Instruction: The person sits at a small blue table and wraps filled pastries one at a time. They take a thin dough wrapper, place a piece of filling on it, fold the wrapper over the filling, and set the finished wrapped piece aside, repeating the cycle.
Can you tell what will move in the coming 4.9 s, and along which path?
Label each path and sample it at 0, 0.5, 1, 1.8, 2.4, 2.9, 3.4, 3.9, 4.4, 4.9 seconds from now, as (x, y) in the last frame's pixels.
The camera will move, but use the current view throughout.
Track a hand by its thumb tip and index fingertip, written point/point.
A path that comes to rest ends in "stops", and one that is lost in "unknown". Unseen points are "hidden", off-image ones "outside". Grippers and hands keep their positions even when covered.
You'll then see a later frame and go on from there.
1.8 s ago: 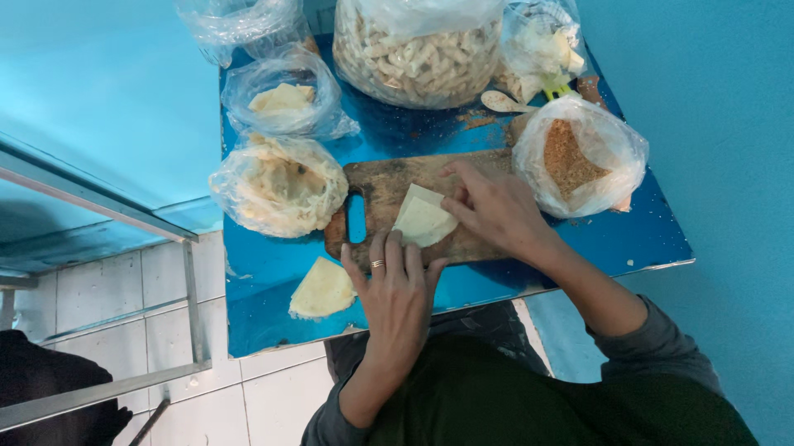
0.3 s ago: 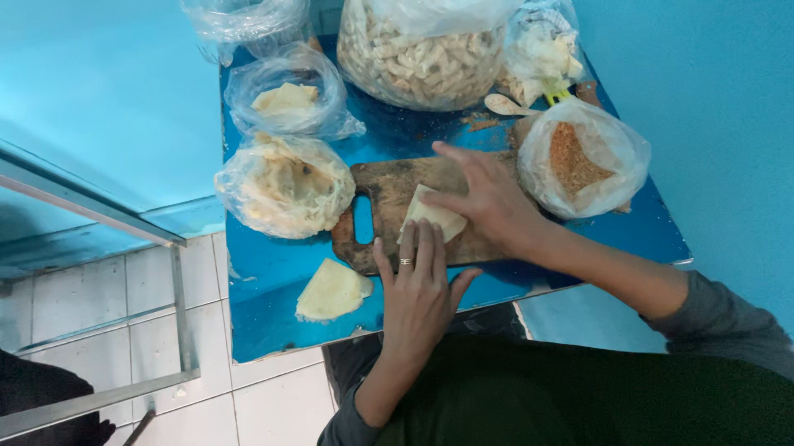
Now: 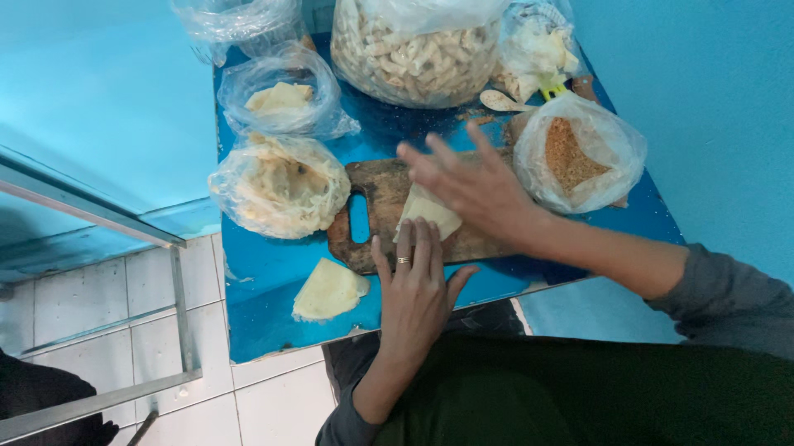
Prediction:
left hand: (474, 268)/(426, 224) (477, 267)/(436, 227) (477, 266)/(428, 222) (457, 268)/(421, 224) (393, 243)/(381, 237) (399, 239)/(389, 237) (400, 240)/(390, 235) (399, 239)/(396, 239) (412, 237)/(411, 222) (414, 233)/(412, 218)
right hand: (448, 183)/(414, 166) (324, 178)/(323, 173) (459, 186)/(420, 194) (564, 163)/(565, 129) (546, 187)/(554, 159) (478, 190)/(492, 163) (436, 249)/(425, 219) (451, 212)/(454, 181) (452, 221)/(459, 183) (439, 222)/(446, 189)

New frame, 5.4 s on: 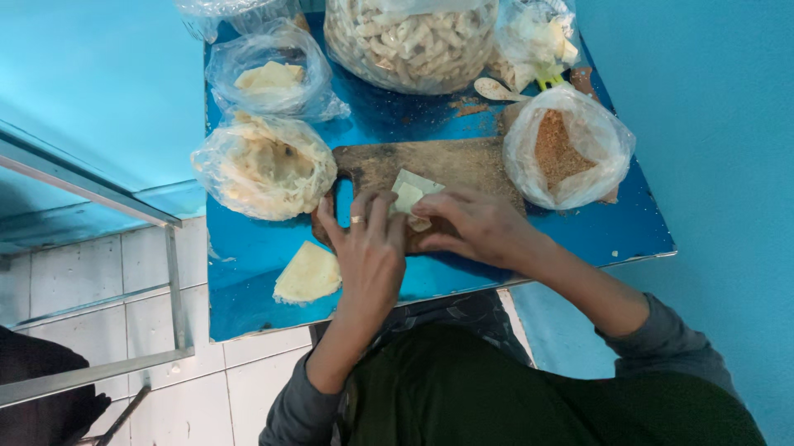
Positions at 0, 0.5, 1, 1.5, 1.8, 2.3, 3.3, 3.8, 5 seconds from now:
thin dough wrapper: (413, 208) (408, 206) (409, 207) (409, 205) (405, 189) (400, 196) (447, 96) hidden hidden
left hand: (393, 227)/(395, 215) (401, 210)/(391, 197) (402, 215)/(398, 208) (401, 204)/(398, 190) (403, 213)/(401, 204) (402, 206)/(369, 159) (402, 211)/(373, 192) (392, 217)/(367, 208) (369, 62)/(373, 24)
right hand: (429, 245)/(424, 210) (411, 203)/(405, 177) (418, 208)/(421, 195) (418, 208)/(420, 191) (416, 200)/(418, 182) (412, 187)/(407, 176) (457, 89)/(462, 40) unknown

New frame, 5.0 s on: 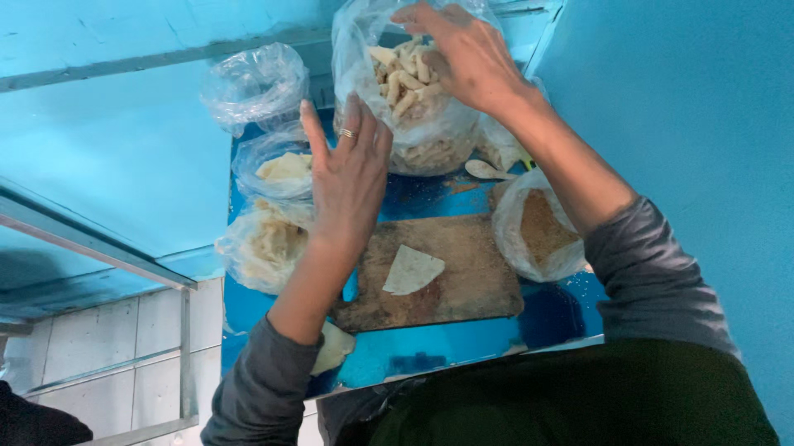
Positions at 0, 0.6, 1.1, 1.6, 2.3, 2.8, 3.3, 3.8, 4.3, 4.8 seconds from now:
left hand: (371, 153)/(374, 123) (379, 157)/(377, 121) (371, 143)/(370, 111) (357, 143)/(364, 100) (370, 273)/(352, 261) (386, 287)/(380, 287) (380, 281)/(374, 279) (383, 286)/(383, 278) (393, 282)/(390, 278) (400, 275)/(401, 260)
right hand: (435, 54)/(412, 15) (430, 53)/(406, 14) (429, 88)/(402, 32) unknown

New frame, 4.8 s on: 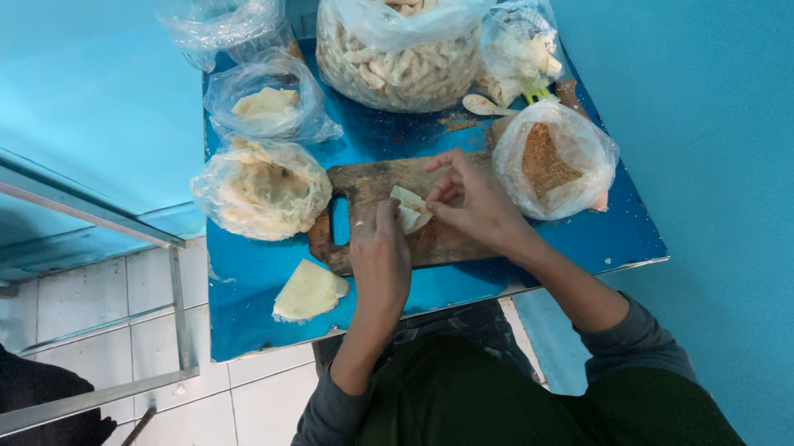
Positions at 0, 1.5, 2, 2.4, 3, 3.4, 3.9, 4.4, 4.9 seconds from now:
thin dough wrapper: (411, 209) (398, 201) (399, 196) (400, 198) (399, 192) (390, 196) (395, 188) (399, 262) (413, 280)
left hand: (394, 220)/(395, 204) (392, 222)/(387, 213) (386, 210)/(381, 201) (391, 211)/(388, 200) (387, 202)/(384, 190) (292, 242)/(270, 218) (296, 269)/(273, 247) (410, 269)/(399, 242) (399, 285)/(397, 269)
right hand: (430, 207)/(432, 170) (412, 214)/(411, 199) (405, 200)/(403, 182) (405, 198)/(411, 183) (409, 202)/(408, 182) (394, 177)/(382, 159) (403, 186)/(388, 161) (411, 262)/(389, 213) (432, 261)/(425, 218)

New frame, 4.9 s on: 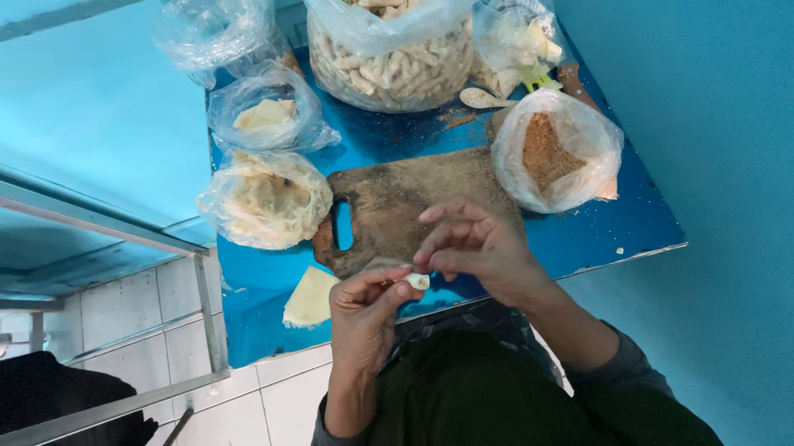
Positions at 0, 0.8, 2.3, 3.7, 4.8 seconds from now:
stack of dough wrappers: (310, 297) (310, 297) (310, 297) (321, 295) (417, 207)
left hand: (406, 286)/(403, 269) (414, 297)/(409, 280) (408, 284)/(398, 256) (316, 302)/(298, 292) (373, 271)/(372, 247)
right hand: (437, 260)/(427, 217) (437, 287)/(431, 250) (427, 273)/(420, 239) (381, 99)/(388, 77) (432, 214)/(431, 179)

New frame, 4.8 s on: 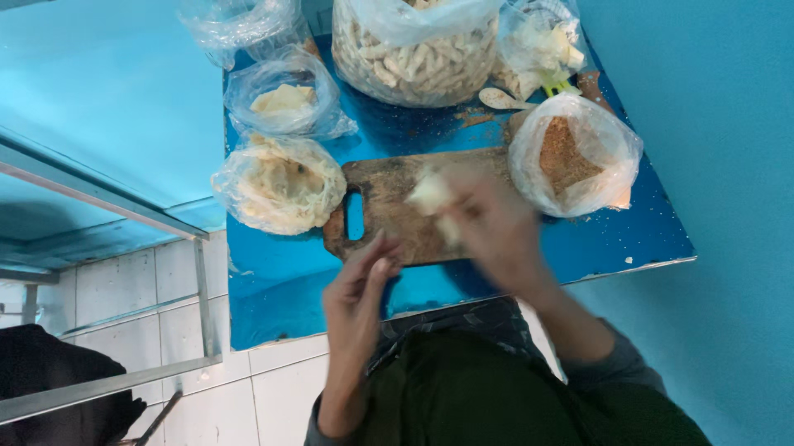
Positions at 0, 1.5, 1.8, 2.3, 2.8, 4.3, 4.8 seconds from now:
stack of dough wrappers: (434, 201) (399, 257) (403, 250) (335, 263) (387, 256) (329, 286) (329, 286)
thin dough wrapper: hidden (421, 243) (409, 278) (483, 156) (410, 190) stops
left hand: (380, 264)/(380, 240) (401, 270)/(394, 259) (398, 268)/(396, 259) (319, 273)/(320, 264) (383, 278)/(379, 270) (398, 252)/(392, 217) (409, 239)/(399, 200)
right hand: (444, 211)/(446, 176) (441, 241)/(446, 209) (421, 268)/(426, 225) (471, 188)/(484, 166) (407, 277)/(411, 238) (448, 214)/(445, 177) (438, 212)/(434, 179)

